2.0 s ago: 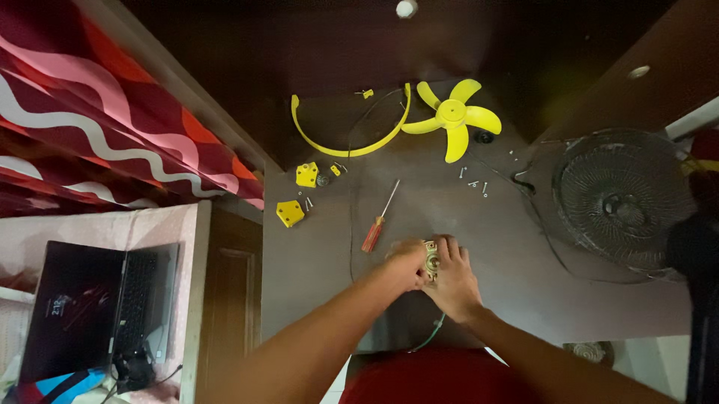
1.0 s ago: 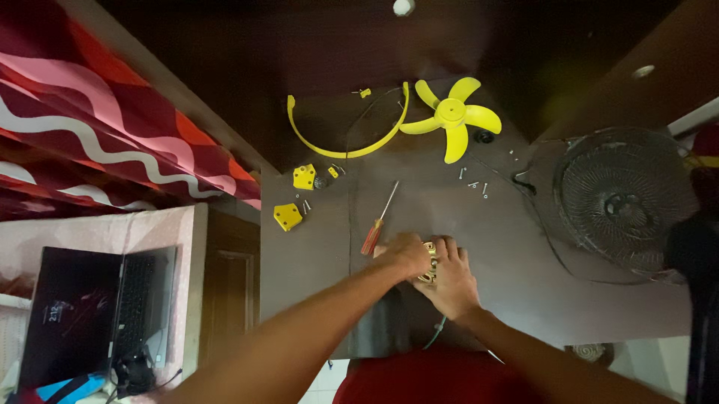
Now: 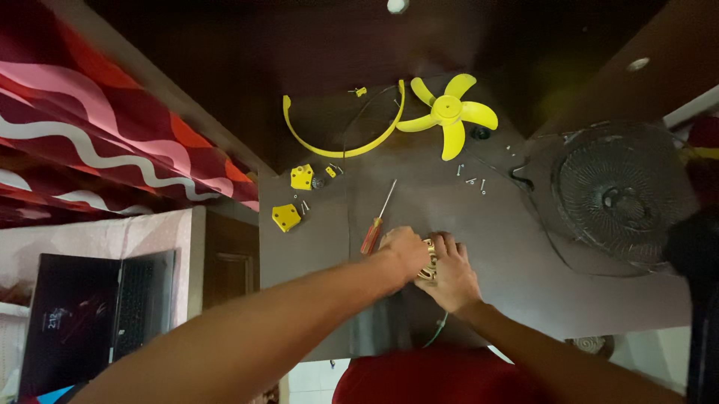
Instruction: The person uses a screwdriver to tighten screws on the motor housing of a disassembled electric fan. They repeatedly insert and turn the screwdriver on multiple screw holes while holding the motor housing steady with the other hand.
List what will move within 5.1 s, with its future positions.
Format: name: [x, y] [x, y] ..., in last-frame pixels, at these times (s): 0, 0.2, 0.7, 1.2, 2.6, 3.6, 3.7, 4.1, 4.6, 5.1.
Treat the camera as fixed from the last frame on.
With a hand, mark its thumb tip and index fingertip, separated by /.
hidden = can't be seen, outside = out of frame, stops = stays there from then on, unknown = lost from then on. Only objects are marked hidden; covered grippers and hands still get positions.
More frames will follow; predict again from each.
left hand: [410, 268]/[409, 263] [407, 263]/[404, 260] [419, 255]/[420, 265] [415, 249]/[417, 257] [426, 251]/[421, 256] [415, 259]/[413, 270] [419, 261]/[412, 261] [427, 244]/[415, 243] [432, 244]/[421, 244] [441, 243]/[424, 248]

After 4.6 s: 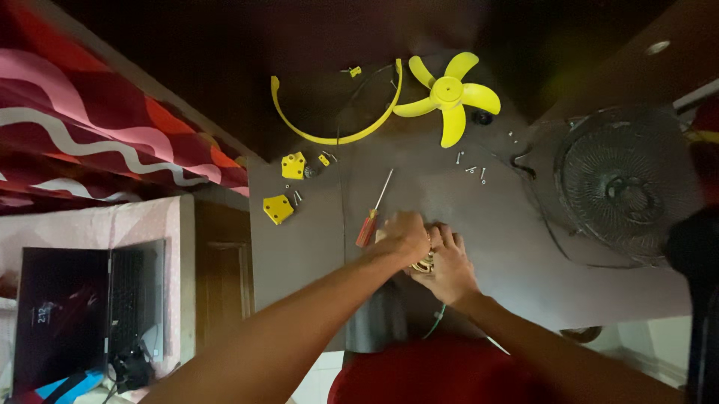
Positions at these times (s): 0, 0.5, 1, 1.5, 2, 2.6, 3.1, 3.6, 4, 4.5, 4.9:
left hand: [427, 235]/[416, 235] [436, 234]/[419, 239] [418, 236]/[410, 237] [425, 229]/[413, 228] [415, 247]/[413, 242] [413, 263]/[413, 251] [396, 244]/[398, 257] [407, 248]/[412, 262] [400, 250]/[401, 250] [413, 239]/[410, 237] [409, 239]/[405, 235]

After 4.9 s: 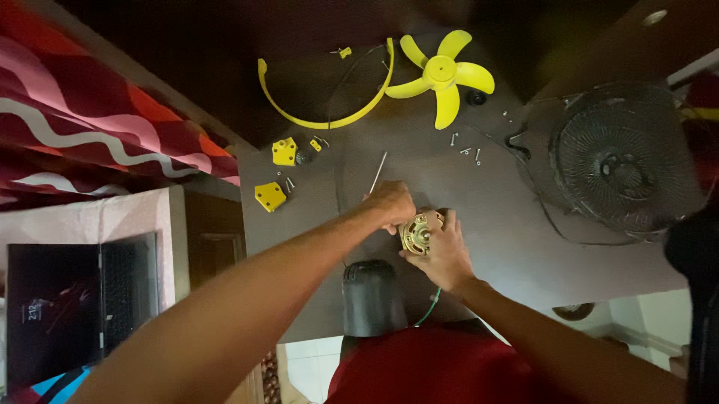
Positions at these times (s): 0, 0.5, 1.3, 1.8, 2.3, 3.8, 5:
yellow tester screwdriver with red cap: hidden hidden [390, 235] [314, 244] [319, 251] stops
left hand: [401, 223]/[397, 220] [404, 222]/[397, 217] [395, 234]/[388, 234] [315, 256]/[312, 247] [323, 257]/[311, 248] [412, 244]/[414, 212] [409, 248]/[405, 216]
right hand: [400, 257]/[422, 217] [400, 256]/[424, 213] [403, 253]/[422, 210] [402, 253]/[426, 208] [401, 256]/[431, 208] [468, 156]/[489, 158] [445, 223]/[434, 209]

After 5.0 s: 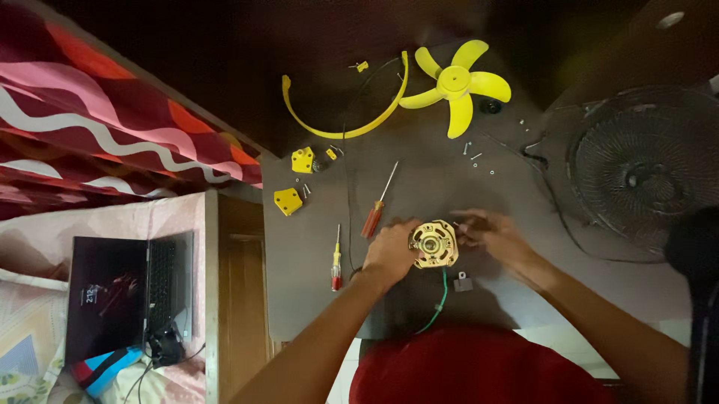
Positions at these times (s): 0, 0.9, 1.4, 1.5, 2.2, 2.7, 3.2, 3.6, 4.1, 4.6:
red-handled screwdriver: [379, 205] [379, 205] [379, 205] [379, 205] [379, 205] [379, 205] [379, 205] [379, 205] [383, 206] [394, 201]
left hand: [422, 255]/[421, 223] [423, 254]/[422, 223] [424, 255]/[422, 225] [423, 255]/[422, 225] [424, 257]/[421, 225] [425, 258]/[423, 226] [424, 261]/[420, 230] [351, 258]/[328, 247] [383, 228]/[371, 215] [381, 207]/[373, 208]
right hand: [464, 231]/[453, 217] [449, 222]/[448, 216] [454, 226]/[451, 224] [454, 227]/[451, 223] [453, 229]/[451, 226] [450, 226]/[449, 225] [454, 235]/[451, 229] [455, 230]/[449, 220] [460, 234]/[454, 221] [463, 235]/[455, 222]

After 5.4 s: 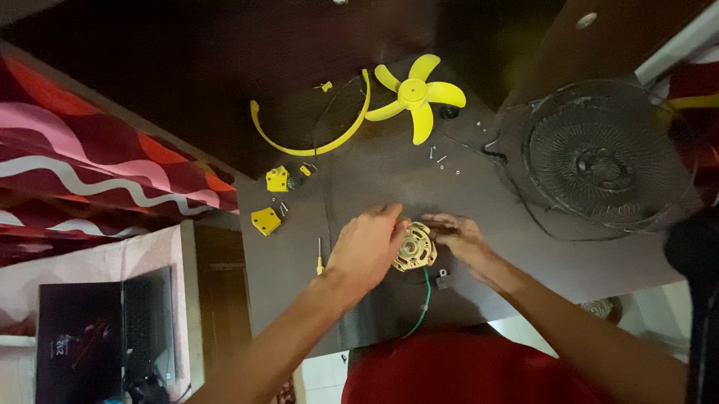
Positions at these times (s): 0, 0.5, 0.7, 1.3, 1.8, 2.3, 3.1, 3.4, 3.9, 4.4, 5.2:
brass-coloured fan motor: [412, 246] [413, 245] [415, 245] [419, 241] [423, 245] [426, 248] [425, 258] [418, 263] [423, 263] [410, 266] [398, 267]
red-handled screwdriver: [404, 226] [404, 218] hidden hidden hidden hidden hidden hidden [391, 227] [368, 236] [351, 242]
left hand: [406, 223]/[395, 224] [407, 218]/[397, 216] [410, 218]/[399, 217] [415, 216]/[409, 204] [420, 225]/[406, 210] [419, 229]/[407, 217] [413, 226]/[402, 215] [408, 230]/[405, 211] [401, 223]/[398, 210] [375, 243]/[375, 217] [361, 248]/[359, 232]
right hand: [435, 239]/[424, 220] [431, 236]/[419, 217] [431, 235]/[421, 217] [434, 234]/[422, 216] [430, 233]/[422, 219] [431, 234]/[421, 220] [426, 239]/[419, 224] [432, 247]/[425, 233] [440, 244]/[435, 229] [411, 262]/[420, 239] [393, 262]/[398, 244]

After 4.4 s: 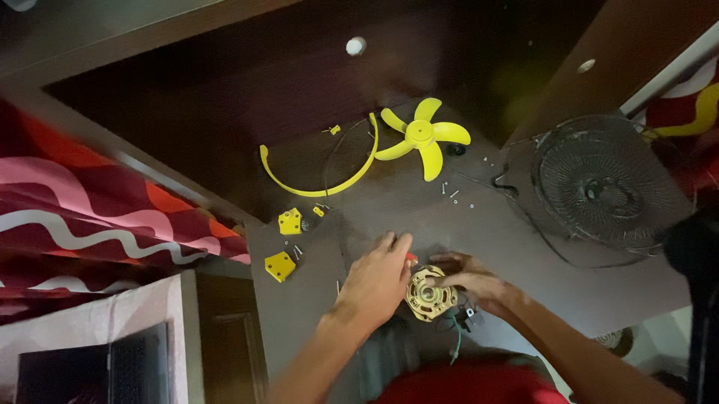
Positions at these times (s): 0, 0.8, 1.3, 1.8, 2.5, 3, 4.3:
brass-coloured fan motor: [429, 292] [420, 293] [428, 270] [430, 271] [423, 271] stops
red-handled screwdriver: [412, 259] [397, 266] [416, 247] hidden hidden [388, 254] hidden
left hand: [408, 268]/[405, 243] [395, 274]/[390, 259] [415, 254]/[412, 231] [415, 262]/[415, 239] [406, 252]/[398, 250] [395, 252]/[383, 255] [404, 259]/[396, 254]
right hand: [432, 287]/[435, 264] [417, 287]/[415, 271] [426, 263]/[424, 247] [427, 267]/[424, 246] [418, 268]/[424, 246] stops

